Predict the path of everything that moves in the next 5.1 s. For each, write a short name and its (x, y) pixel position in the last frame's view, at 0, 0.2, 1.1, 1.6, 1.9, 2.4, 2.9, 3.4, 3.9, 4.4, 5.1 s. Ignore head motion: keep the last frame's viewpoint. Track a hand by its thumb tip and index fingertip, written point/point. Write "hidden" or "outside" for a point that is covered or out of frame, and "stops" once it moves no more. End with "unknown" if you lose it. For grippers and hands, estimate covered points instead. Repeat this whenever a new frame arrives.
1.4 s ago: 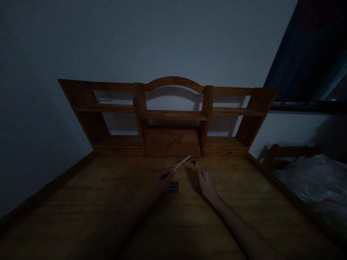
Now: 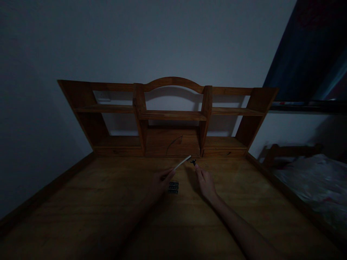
left hand: (175, 172)/(176, 169) (176, 173)/(178, 171) (178, 174)/(179, 170) (179, 171)/(182, 169) stops

